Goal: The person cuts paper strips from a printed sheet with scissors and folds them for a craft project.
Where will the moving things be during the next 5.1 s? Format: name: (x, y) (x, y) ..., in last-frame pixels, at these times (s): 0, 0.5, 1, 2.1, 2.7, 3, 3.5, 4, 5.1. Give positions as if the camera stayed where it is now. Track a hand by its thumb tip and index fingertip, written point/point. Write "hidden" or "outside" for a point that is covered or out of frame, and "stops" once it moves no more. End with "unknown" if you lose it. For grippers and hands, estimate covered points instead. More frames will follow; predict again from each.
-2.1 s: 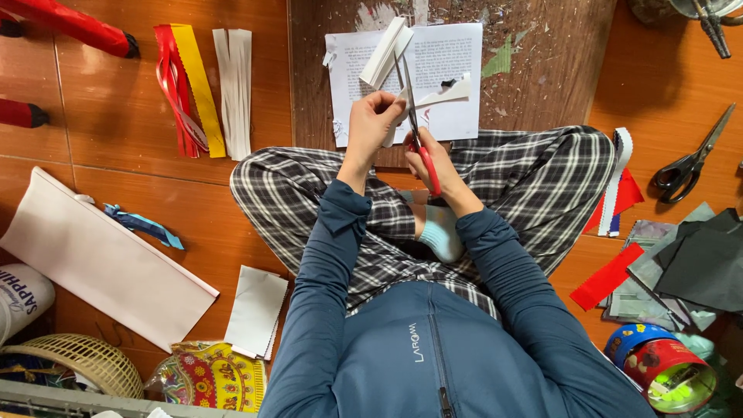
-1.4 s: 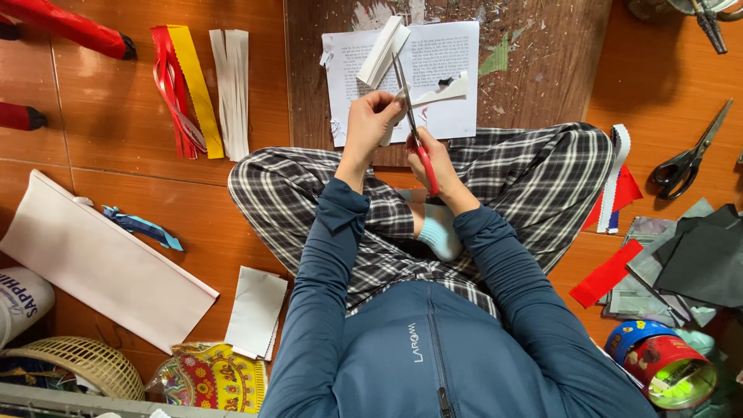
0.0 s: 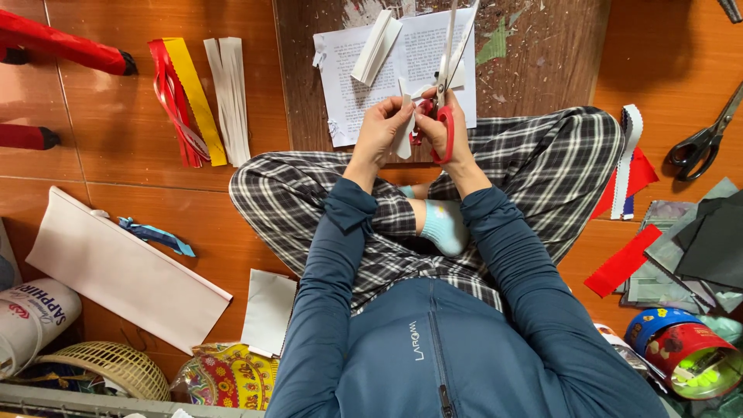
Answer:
red-handled scissors: (442, 88) (443, 82) (441, 83) (411, 127) (409, 127) (408, 129) (410, 129) (411, 126) (413, 124)
small white fringed paper piece: (404, 120) (399, 114) (399, 110) (391, 106) (390, 105) (391, 105) (393, 106) stops
left hand: (414, 102)/(413, 103) (395, 104)/(398, 92) (399, 105)/(398, 94) (396, 97)/(385, 84) (395, 93)/(388, 85) (393, 97)/(386, 88) (395, 99)/(387, 90) (397, 95)/(395, 95) (399, 97)/(397, 99)
right hand: (417, 112)/(427, 93) (422, 103)/(431, 85) (426, 100)/(436, 77) (401, 142)/(404, 142) (399, 144)/(400, 144) (400, 145)/(398, 140) (400, 141)/(405, 145) (401, 141)/(401, 141) (402, 137)/(400, 133)

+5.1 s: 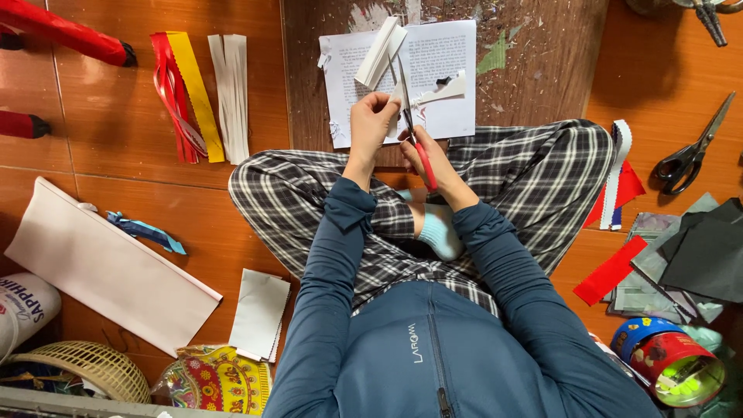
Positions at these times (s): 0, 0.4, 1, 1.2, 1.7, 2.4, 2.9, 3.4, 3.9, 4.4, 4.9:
red-handled scissors: (412, 129) (411, 127) (414, 127) (410, 131) (413, 129) (412, 129) (411, 128) (439, 88) (437, 83) (432, 85) (438, 85)
right hand: (401, 141)/(399, 137) (402, 139)/(399, 140) (404, 139)/(405, 141) (399, 144)/(399, 143) (400, 138)/(404, 144) (402, 142)/(398, 139) (403, 139)/(404, 143) (410, 106)/(423, 86) (414, 106)/(423, 76) (411, 107)/(420, 77) (419, 107)/(426, 76)

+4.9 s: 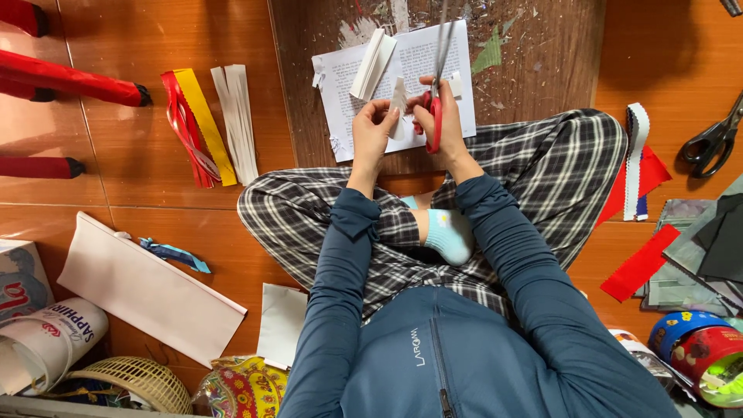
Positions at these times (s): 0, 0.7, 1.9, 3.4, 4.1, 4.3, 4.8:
red-handled scissors: (435, 88) (433, 91) (407, 131) stops
small white fringed paper piece: (398, 104) (395, 94) (387, 84) (392, 80) stops
left hand: (396, 111)/(394, 105) (396, 110)/(393, 111) (390, 106)/(381, 97) (392, 104)/(390, 105) (385, 98)/(384, 101) (392, 101)/(390, 103) (392, 102)/(391, 103)
right hand: (418, 112)/(422, 81) (414, 103)/(420, 93) (397, 150)/(401, 142) (409, 154)/(406, 148) (405, 155)/(400, 142) stops

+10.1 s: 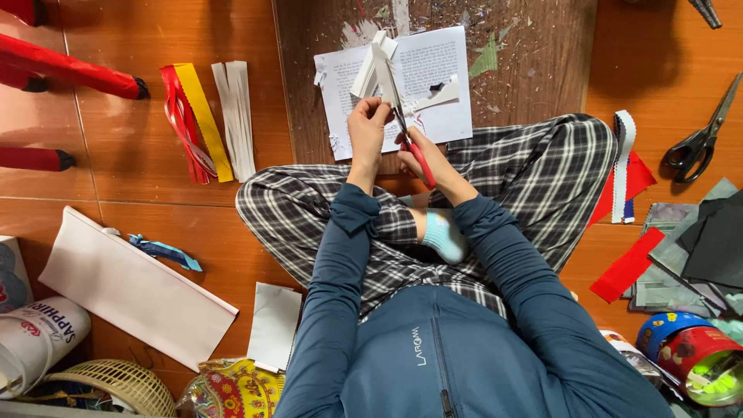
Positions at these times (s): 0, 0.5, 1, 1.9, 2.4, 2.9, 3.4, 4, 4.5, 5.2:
red-handled scissors: (404, 128) (406, 126) (411, 127) (406, 127) (407, 127) (406, 127) (408, 127) (431, 107) (431, 85) (436, 90)
small white fringed paper piece: (387, 78) (392, 78) (393, 78) (392, 80) (394, 80) (394, 81) (395, 81) (391, 82) (406, 79) (393, 92)
left hand: (388, 102)/(386, 102) (393, 107)/(391, 105) (391, 103)/(390, 103) (393, 103)/(392, 103) (394, 105)/(392, 104) (392, 104)/(391, 104) (394, 106)/(393, 105) (390, 102)/(389, 103) (406, 98)/(404, 98) (383, 88)/(374, 79)
right hand: (399, 156)/(396, 143) (407, 153)/(400, 141) (407, 155)/(404, 144) (399, 157)/(396, 143) (401, 153)/(396, 141) (402, 153)/(396, 140) (408, 151)/(401, 139) (411, 121)/(415, 104) (415, 105)/(421, 75) (415, 104)/(422, 73)

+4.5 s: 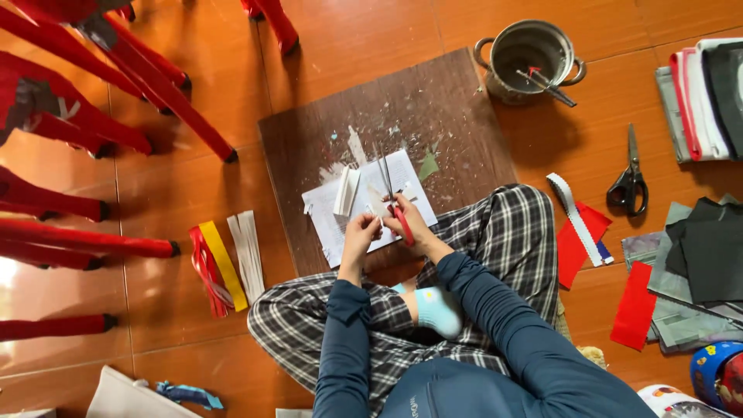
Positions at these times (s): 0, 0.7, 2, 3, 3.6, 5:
red-handled scissors: (392, 203) (397, 206) (398, 210) (401, 208) (381, 237) (383, 239)
small white fringed paper piece: (376, 204) (368, 215) (364, 221) (348, 215) (364, 220) (364, 220)
left hand: (379, 217)/(379, 218) (359, 214)/(352, 209) (369, 221)/(370, 227) (343, 218)/(339, 219) (359, 220)/(353, 221) (364, 221)/(361, 223)
right hand: (384, 220)/(383, 199) (385, 219)/(384, 197) (385, 229)/(385, 208) (387, 217)/(389, 203) (373, 250)/(376, 244) (386, 260)/(382, 253)

